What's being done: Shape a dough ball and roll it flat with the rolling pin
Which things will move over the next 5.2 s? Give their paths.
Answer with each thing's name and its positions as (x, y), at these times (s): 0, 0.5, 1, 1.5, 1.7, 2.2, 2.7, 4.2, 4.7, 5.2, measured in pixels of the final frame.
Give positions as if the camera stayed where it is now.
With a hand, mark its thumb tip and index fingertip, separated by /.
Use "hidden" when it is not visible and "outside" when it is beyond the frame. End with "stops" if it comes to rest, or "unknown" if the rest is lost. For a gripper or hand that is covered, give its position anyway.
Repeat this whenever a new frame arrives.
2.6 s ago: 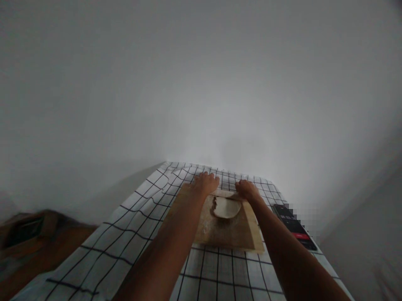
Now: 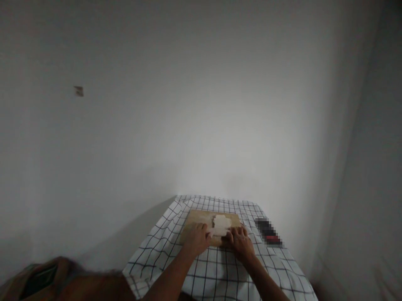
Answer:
wooden rolling pin: (220, 234) (217, 236) (241, 213) stops
left hand: (211, 235)/(208, 231) (205, 241)/(203, 223) (215, 240)/(218, 226) unknown
right hand: (230, 236)/(230, 233) (227, 238)/(231, 236) (243, 222)/(242, 233) stops

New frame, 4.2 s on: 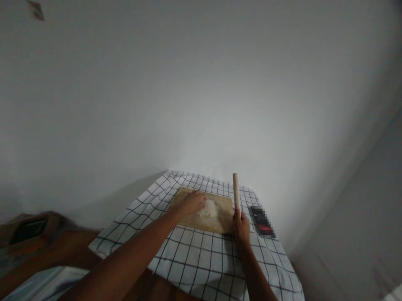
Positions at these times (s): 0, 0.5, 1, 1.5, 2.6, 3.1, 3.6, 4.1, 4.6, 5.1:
left hand: (205, 205)/(207, 201) (209, 217)/(212, 209) (207, 213)/(211, 212) (208, 213)/(207, 212) (212, 216)/(207, 215) (210, 218)/(207, 216) (209, 212)/(210, 213) (208, 215)/(206, 212) (212, 218)/(209, 215) (211, 214)/(208, 212)

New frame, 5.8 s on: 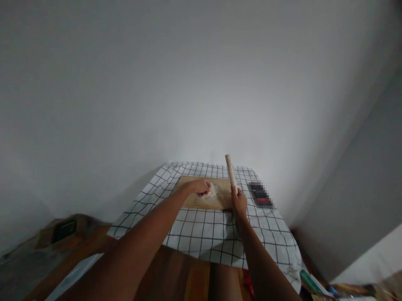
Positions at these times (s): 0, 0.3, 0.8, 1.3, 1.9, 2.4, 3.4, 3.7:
wooden rolling pin: (232, 178) (222, 180) (213, 188) (214, 185) (214, 187) (212, 195) (214, 184) (215, 185)
left hand: (207, 191)/(210, 190) (192, 161)/(194, 158) (205, 184)/(208, 181) (208, 176)/(207, 171) (206, 182)/(205, 176) (203, 192)/(204, 186) (208, 173)/(208, 171) (208, 172)/(208, 172)
right hand: (234, 185)/(231, 195) (225, 186)/(228, 196) (222, 183)/(224, 185) (225, 181)/(222, 179) (226, 187)/(224, 186) (225, 197)/(222, 193) unknown

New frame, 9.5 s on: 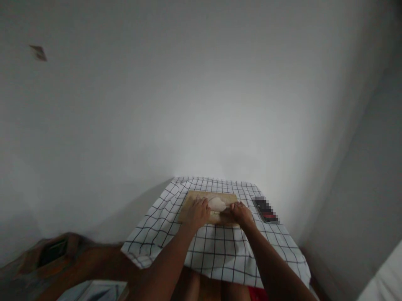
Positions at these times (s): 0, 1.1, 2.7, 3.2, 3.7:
wooden rolling pin: (219, 208) (221, 204) (219, 201) (220, 201) (221, 197)
left hand: (208, 207)/(209, 201) (212, 198)/(210, 198) unknown
right hand: (231, 210)/(231, 209) (231, 195)/(233, 198) (230, 198)/(230, 200) (230, 196)/(231, 200) (229, 191)/(230, 193)

